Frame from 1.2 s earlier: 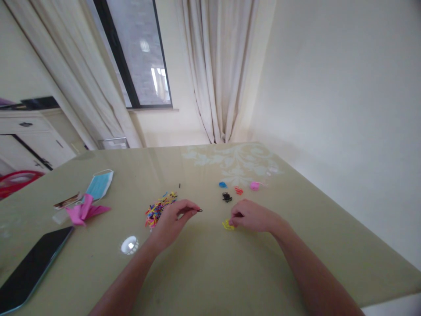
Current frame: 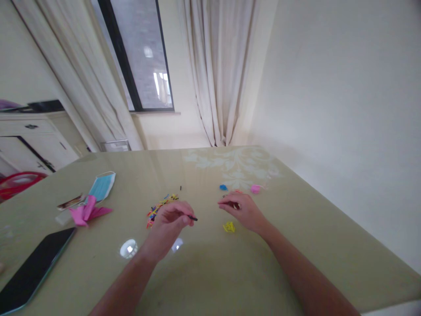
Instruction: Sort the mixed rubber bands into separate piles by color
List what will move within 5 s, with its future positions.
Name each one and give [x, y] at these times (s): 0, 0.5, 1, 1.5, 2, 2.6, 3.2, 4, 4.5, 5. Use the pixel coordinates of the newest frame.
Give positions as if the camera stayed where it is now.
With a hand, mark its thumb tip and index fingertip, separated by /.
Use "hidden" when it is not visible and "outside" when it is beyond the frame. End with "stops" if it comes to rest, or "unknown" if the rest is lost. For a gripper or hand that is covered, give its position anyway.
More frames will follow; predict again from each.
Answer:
black rubber band: [193, 219] [216, 213] [227, 201] hidden hidden hidden hidden hidden hidden hidden
yellow rubber band: hidden hidden hidden hidden hidden [208, 205] [232, 200] [230, 223] [228, 226] hidden
yellow rubber band: hidden hidden hidden hidden hidden [207, 205] [211, 204] [223, 225] hidden hidden
left hand: [192, 215]/[189, 217] [214, 210]/[211, 211] [226, 199]/[226, 201] [178, 210]/[176, 210] [188, 197]/[188, 199] [204, 203]/[203, 204] [209, 205]/[208, 206] [218, 221]/[221, 223] [178, 205]/[181, 207] [193, 195]/[193, 191]
right hand: [219, 204]/[218, 207] [231, 189]/[229, 190] [232, 187]/[230, 188] [228, 192]/[226, 193] [221, 201]/[219, 204] [214, 207]/[210, 199] [234, 202]/[234, 205] [233, 221]/[231, 226] [227, 222]/[229, 226] [217, 213]/[220, 216]

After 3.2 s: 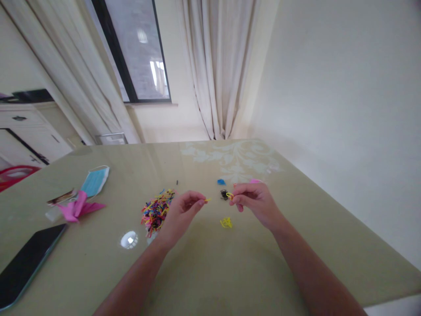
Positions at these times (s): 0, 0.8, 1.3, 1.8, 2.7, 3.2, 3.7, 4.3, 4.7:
yellow rubber band: [230, 196] [227, 218] [225, 221] hidden hidden hidden hidden hidden hidden
yellow rubber band: [208, 200] [220, 220] hidden hidden hidden hidden hidden hidden hidden
black rubber band: hidden hidden hidden [189, 191] [210, 205] [227, 194] hidden hidden hidden
red rubber band: hidden hidden hidden hidden hidden hidden [192, 193] [211, 207] [236, 191]
left hand: [206, 201]/[204, 201] [215, 216]/[219, 218] [174, 200]/[178, 202] [189, 191]/[189, 187] [210, 207]/[207, 206] [176, 203]/[177, 204] [191, 195]/[192, 197] [212, 212]/[209, 209] [184, 195]/[185, 194]
right hand: [231, 199]/[232, 201] [231, 216]/[229, 221] [225, 217]/[227, 221] [214, 209]/[217, 211] [216, 206]/[214, 207] [231, 193]/[230, 197] [230, 189]/[228, 190] [214, 208]/[212, 208] [239, 190]/[237, 191]

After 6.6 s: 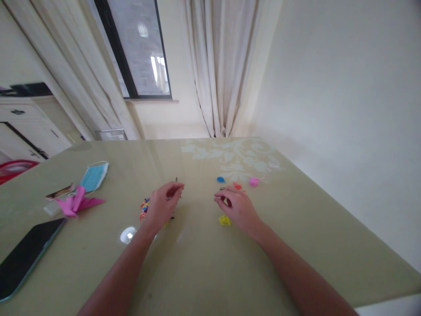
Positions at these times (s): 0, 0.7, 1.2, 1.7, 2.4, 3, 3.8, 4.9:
yellow rubber band: hidden [213, 199] [229, 196] [221, 214] hidden hidden hidden hidden
yellow rubber band: hidden hidden hidden [190, 181] [195, 189] [210, 204] [226, 192] hidden
left hand: [183, 189]/[185, 188] [202, 200]/[204, 196] [175, 198]/[177, 200] [184, 193]/[187, 185] [191, 192]/[195, 190] [209, 205]/[208, 203] [180, 200]/[181, 196] [210, 208]/[209, 205]
right hand: [216, 199]/[214, 198] [218, 199]/[217, 199] [232, 193]/[231, 194] [221, 213]/[221, 214] [220, 204]/[218, 205] [210, 202]/[211, 204] [227, 195]/[227, 194] [212, 208]/[211, 203]

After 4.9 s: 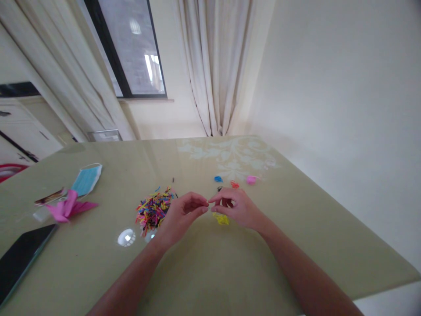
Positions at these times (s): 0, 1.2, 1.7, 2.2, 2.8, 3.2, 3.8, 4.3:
blue rubber band: [210, 204] [220, 175] hidden hidden hidden hidden hidden hidden
black rubber band: hidden hidden [188, 189] [206, 200] [239, 183] [223, 192] hidden hidden
blue rubber band: hidden hidden hidden hidden hidden hidden [205, 201] [227, 186]
left hand: [208, 208]/[207, 205] [178, 195]/[179, 198] [185, 189]/[188, 191] [204, 201]/[205, 201] [171, 200]/[172, 199] [171, 195]/[173, 195] [199, 202]/[202, 202] [181, 200]/[180, 193]
right hand: [210, 208]/[209, 204] [223, 175]/[224, 177] [223, 177]/[222, 179] [208, 200]/[209, 202] [244, 183]/[244, 188] [225, 191]/[226, 194] [212, 198]/[212, 196] [231, 185]/[230, 190]

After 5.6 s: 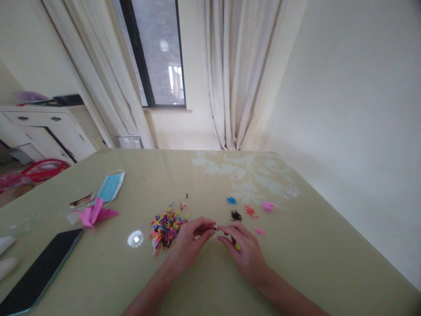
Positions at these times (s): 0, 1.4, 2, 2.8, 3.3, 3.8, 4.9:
black rubber band: [216, 228] [235, 215] hidden hidden hidden hidden hidden
yellow rubber band: hidden hidden [217, 228] [254, 225] [240, 225] [230, 235] hidden
left hand: [214, 230]/[217, 227] [183, 220]/[193, 214] [214, 227]/[215, 220] [205, 223]/[207, 212] [198, 212]/[203, 207] [197, 210]/[198, 205] [225, 228]/[221, 222]
right hand: [220, 236]/[215, 229] [240, 215]/[235, 213] [218, 229]/[217, 227] [254, 222]/[253, 222] [244, 223]/[243, 223] [233, 230]/[232, 234] [226, 229]/[223, 231]

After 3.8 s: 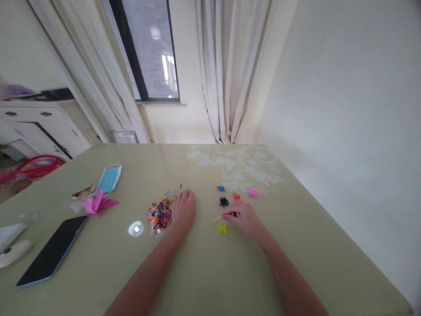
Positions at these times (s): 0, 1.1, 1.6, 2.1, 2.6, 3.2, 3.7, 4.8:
pink rubber band: hidden [214, 213] [220, 209] [241, 212] [243, 211] hidden hidden hidden
pink rubber band: hidden hidden hidden hidden hidden hidden [195, 199] [226, 211]
left hand: [191, 198]/[192, 194] [214, 211]/[211, 207] [205, 203]/[205, 204] [179, 201]/[180, 200] [182, 199]/[183, 202] [186, 199]/[186, 201] [196, 197]/[196, 197] [188, 203]/[189, 200]
right hand: [221, 213]/[221, 217] [215, 212]/[213, 213] [222, 207]/[221, 209] [249, 210]/[248, 210] [247, 208]/[247, 211] [239, 204]/[237, 206] [217, 209]/[217, 210] [234, 213]/[229, 210]

